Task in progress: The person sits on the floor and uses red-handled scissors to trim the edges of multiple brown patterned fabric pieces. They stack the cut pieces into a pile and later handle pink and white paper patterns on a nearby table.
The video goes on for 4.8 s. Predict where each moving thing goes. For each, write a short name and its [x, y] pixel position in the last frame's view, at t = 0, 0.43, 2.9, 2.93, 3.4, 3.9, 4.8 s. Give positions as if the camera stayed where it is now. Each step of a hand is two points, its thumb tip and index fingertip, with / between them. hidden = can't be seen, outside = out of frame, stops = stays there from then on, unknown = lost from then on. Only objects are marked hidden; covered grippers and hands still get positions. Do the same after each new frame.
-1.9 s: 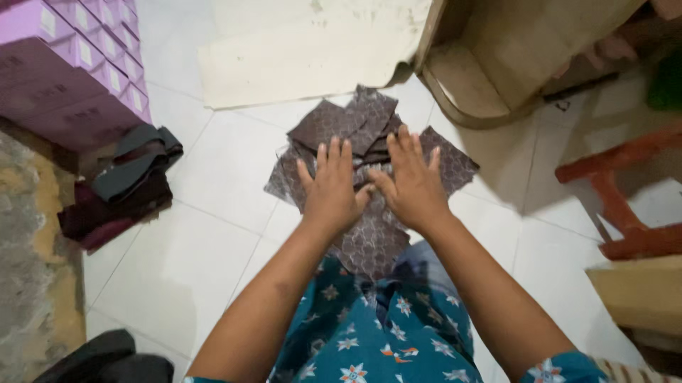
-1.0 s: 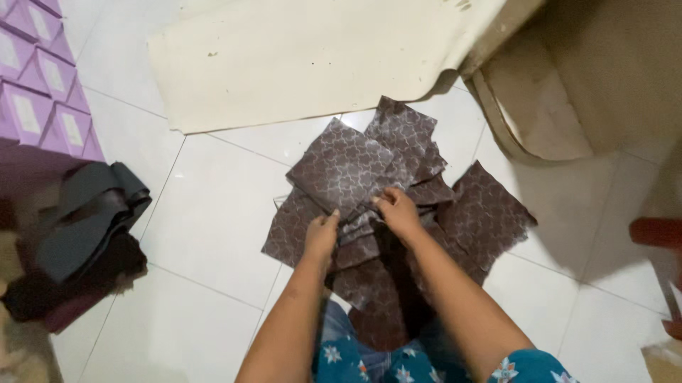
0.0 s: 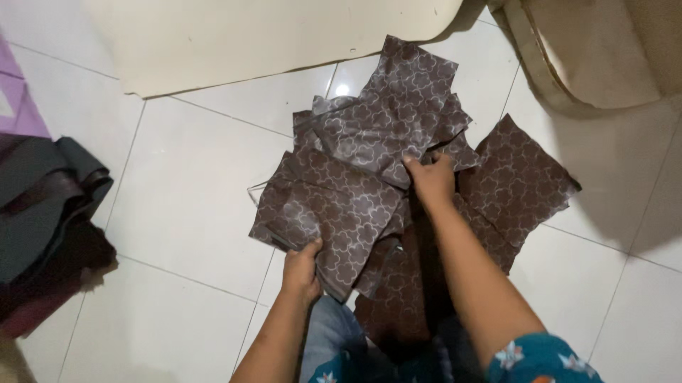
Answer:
red-handled scissors: hidden hidden hidden hidden hidden outside [419, 230]
brown patterned fabric piece: [332, 218] [336, 264] outside outside [418, 148] [364, 187] [361, 183]
brown patterned fabric piece: [400, 112] [396, 89] hidden hidden hidden [406, 101] [406, 101]
left hand: [319, 240]/[322, 234] [312, 268]/[311, 249] outside outside [351, 147]/[345, 135] [319, 217]/[307, 199] [345, 207]/[350, 208]
right hand: [406, 156]/[433, 152] [406, 161]/[404, 145] unknown

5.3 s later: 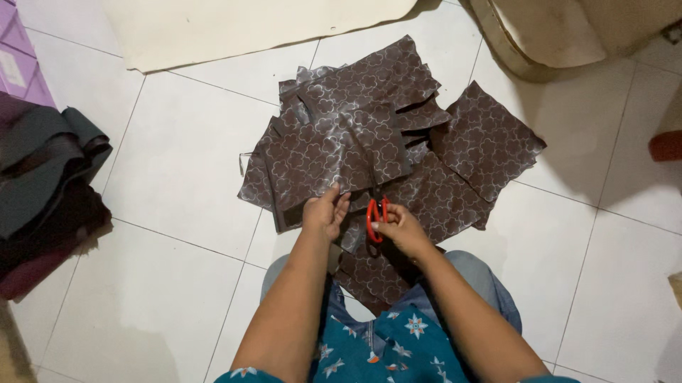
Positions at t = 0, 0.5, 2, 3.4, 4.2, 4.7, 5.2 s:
red-handled scissors: [376, 207] [392, 246] [377, 223] [372, 218] [378, 223] [373, 215] [372, 217]
brown patterned fabric piece: [339, 157] [340, 157] [342, 166] [340, 169] [340, 169] [332, 175] [333, 175]
left hand: [336, 184]/[337, 188] [337, 187]/[337, 190] [346, 195]/[349, 199] [348, 197]/[352, 205] [338, 193]/[341, 200] [340, 202]/[346, 207] [338, 202]/[342, 202]
right hand: [372, 222]/[378, 206] [385, 252]/[379, 254] [375, 221]/[366, 234] [374, 207]/[363, 223] [370, 212]/[364, 226] [368, 199]/[358, 217] [367, 203]/[361, 219]

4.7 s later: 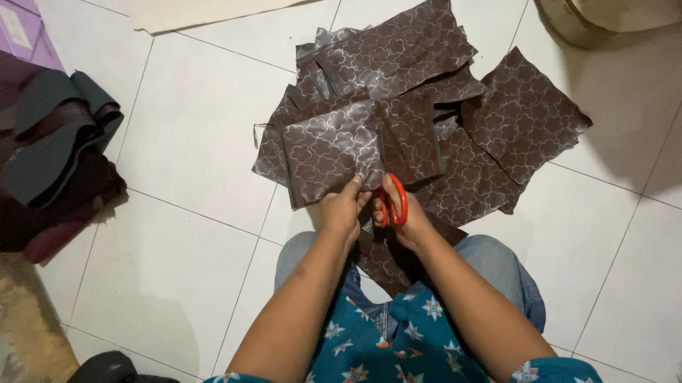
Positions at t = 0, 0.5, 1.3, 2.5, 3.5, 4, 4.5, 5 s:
red-handled scissors: [392, 194] [391, 196] [377, 191] [383, 194] [381, 185] [382, 180] stops
brown patterned fabric piece: [350, 149] [351, 149] [331, 147] [336, 161] stops
left hand: [357, 179]/[362, 184] [355, 178]/[359, 178] [330, 178]/[333, 175] [343, 192]/[347, 186] [337, 192]/[335, 181] stops
right hand: [388, 177]/[376, 195] [387, 181]/[379, 197] [389, 175]/[360, 203] [381, 175]/[366, 185] [381, 174]/[370, 190] stops

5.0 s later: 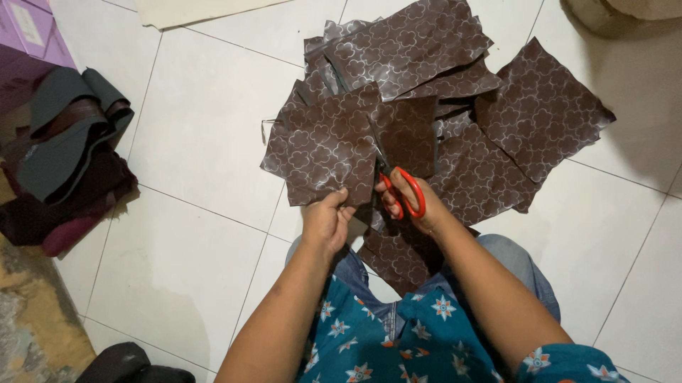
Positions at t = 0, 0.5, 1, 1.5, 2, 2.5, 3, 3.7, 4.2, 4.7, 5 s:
red-handled scissors: [390, 179] [395, 178] [395, 169] [398, 161] [397, 159] [395, 161] [443, 159] [482, 143] stops
brown patterned fabric piece: [339, 162] [342, 163] [342, 163] [342, 159] [340, 158] [340, 161] [351, 144] [348, 147] [341, 146] [315, 54] [269, 7]
brown patterned fabric piece: [412, 48] [412, 48] [412, 48] [412, 48] [412, 48] [412, 48] [412, 48] [412, 48] [412, 48] [412, 48] [420, 22]
left hand: [343, 191]/[339, 179] [354, 194]/[355, 187] [350, 191]/[352, 180] [350, 187]/[351, 178] [349, 188]/[351, 180] [353, 188]/[355, 179] [368, 175]/[370, 170] [380, 165]/[364, 156] [294, 176]/[254, 172] [314, 177]/[276, 126] [313, 180]/[277, 128]
right hand: [397, 171]/[380, 189] [390, 167]/[380, 183] [394, 163]/[384, 179] [400, 151]/[389, 169] [398, 154]/[387, 173] [389, 156]/[383, 172] [429, 162]/[444, 160] [424, 145]/[446, 127] [371, 144]/[391, 122] [343, 51]/[349, 32] [381, 32]/[408, 21]

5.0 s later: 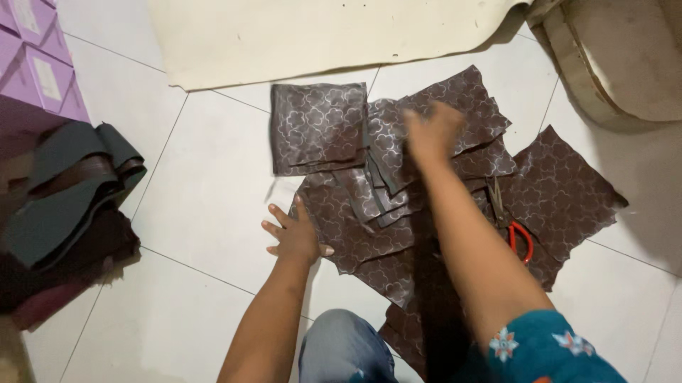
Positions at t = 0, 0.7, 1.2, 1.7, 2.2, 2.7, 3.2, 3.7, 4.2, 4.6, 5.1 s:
brown patterned fabric piece: [448, 112] [411, 36] [326, 122] [325, 125] [325, 125] [325, 125] hidden hidden hidden hidden hidden
brown patterned fabric piece: hidden [476, 138] [476, 138] [441, 142] [455, 138] [407, 85] [319, 118] [320, 130] stops
brown patterned fabric piece: hidden hidden hidden hidden [440, 95] [440, 95] [440, 95] [432, 144] [456, 136] [344, 101] [345, 135]
right hand: [408, 116]/[433, 106] [407, 59]/[405, 64] [350, 151]/[349, 151] [465, 172]/[461, 174] [468, 144]/[472, 145] [423, 100]/[430, 95] [337, 143]/[335, 152] [446, 179]/[444, 182] [472, 133]/[477, 129] [367, 125]/[373, 131] [366, 160]/[369, 160]

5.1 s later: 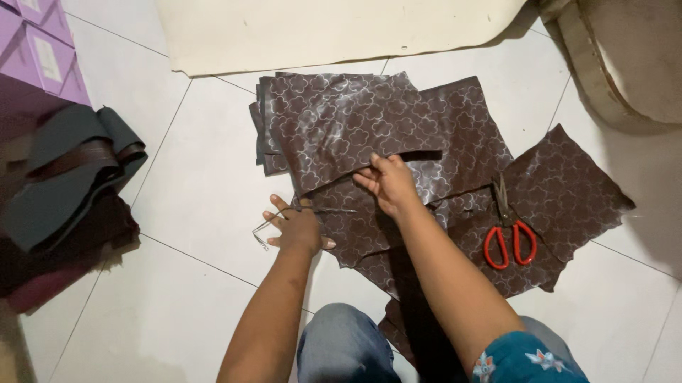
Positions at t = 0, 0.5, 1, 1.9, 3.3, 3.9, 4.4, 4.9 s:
red-handled scissors: [506, 226] [521, 218] [533, 238] [472, 357] [483, 353] [505, 357] [512, 361] [505, 340]
brown patterned fabric piece: [352, 128] [353, 128] [353, 126] [380, 207] [389, 223] [398, 232] stops
left hand: [334, 246]/[302, 197] [333, 229]/[305, 194] [350, 147]/[354, 152] [374, 226]/[375, 227] [385, 250]/[387, 250] [395, 263]/[396, 260] [399, 262]/[402, 263] [397, 262]/[399, 254]
right hand: [372, 154]/[375, 154] [483, 225]/[501, 213] [490, 244]/[511, 233] [419, 307]/[406, 314] [418, 273]/[403, 285] [426, 265]/[408, 272] [433, 265]/[420, 276] [439, 264]/[425, 276]

